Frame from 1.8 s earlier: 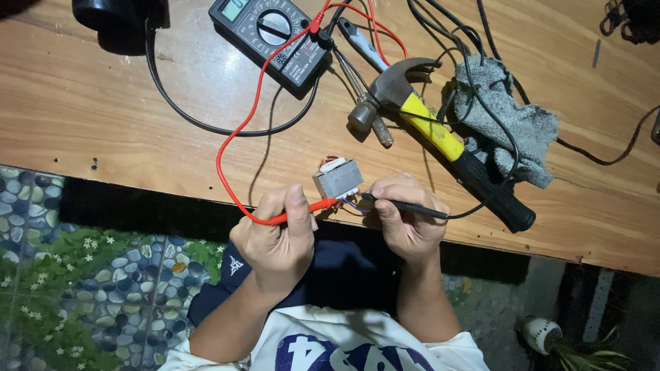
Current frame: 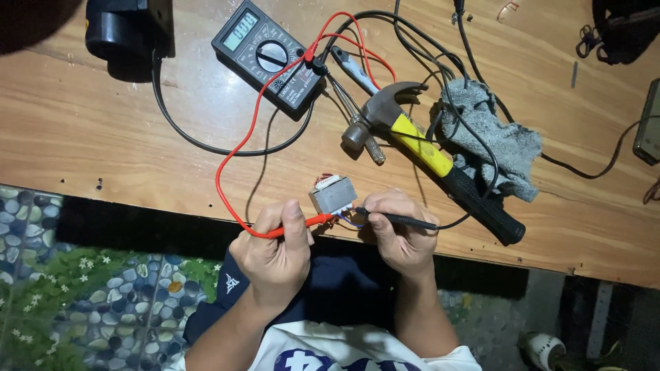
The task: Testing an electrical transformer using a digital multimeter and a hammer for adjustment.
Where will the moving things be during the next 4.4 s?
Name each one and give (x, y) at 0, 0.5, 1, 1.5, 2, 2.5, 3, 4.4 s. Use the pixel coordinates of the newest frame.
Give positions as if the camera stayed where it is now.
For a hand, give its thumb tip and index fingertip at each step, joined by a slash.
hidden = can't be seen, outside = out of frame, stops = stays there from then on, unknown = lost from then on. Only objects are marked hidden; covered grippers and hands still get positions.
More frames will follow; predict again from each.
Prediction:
left hand: (293, 198)/(308, 226) (293, 199)/(301, 209) (294, 199)/(304, 212) (294, 200)/(304, 212) (292, 200)/(303, 211) (293, 201)/(303, 212) (295, 201)/(302, 208) (306, 198)/(308, 229)

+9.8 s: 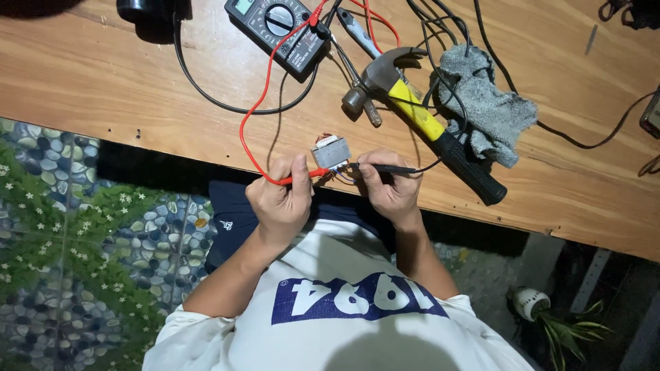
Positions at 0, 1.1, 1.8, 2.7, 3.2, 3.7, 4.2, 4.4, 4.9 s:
red multimeter probe: (308, 175) (316, 173) (315, 168) (314, 171) (311, 167) (311, 167) (305, 153) stops
black multimeter probe: (384, 168) (386, 164) (391, 162) (388, 163) (387, 158) (387, 159) (383, 146) stops
left hand: (301, 153)/(312, 174) (310, 150)/(313, 176) (310, 145)/(315, 169) (309, 146)/(314, 171) (308, 148)/(312, 155) (308, 149)/(314, 156) (301, 135)/(308, 147) stops
right hand: (361, 164)/(361, 163) (359, 159)/(357, 158) (362, 157)/(362, 158) (361, 157)/(360, 161) (365, 158)/(363, 155) (364, 159)/(361, 155) (361, 145)/(357, 145) (359, 145)/(356, 142) (362, 142)/(358, 140)

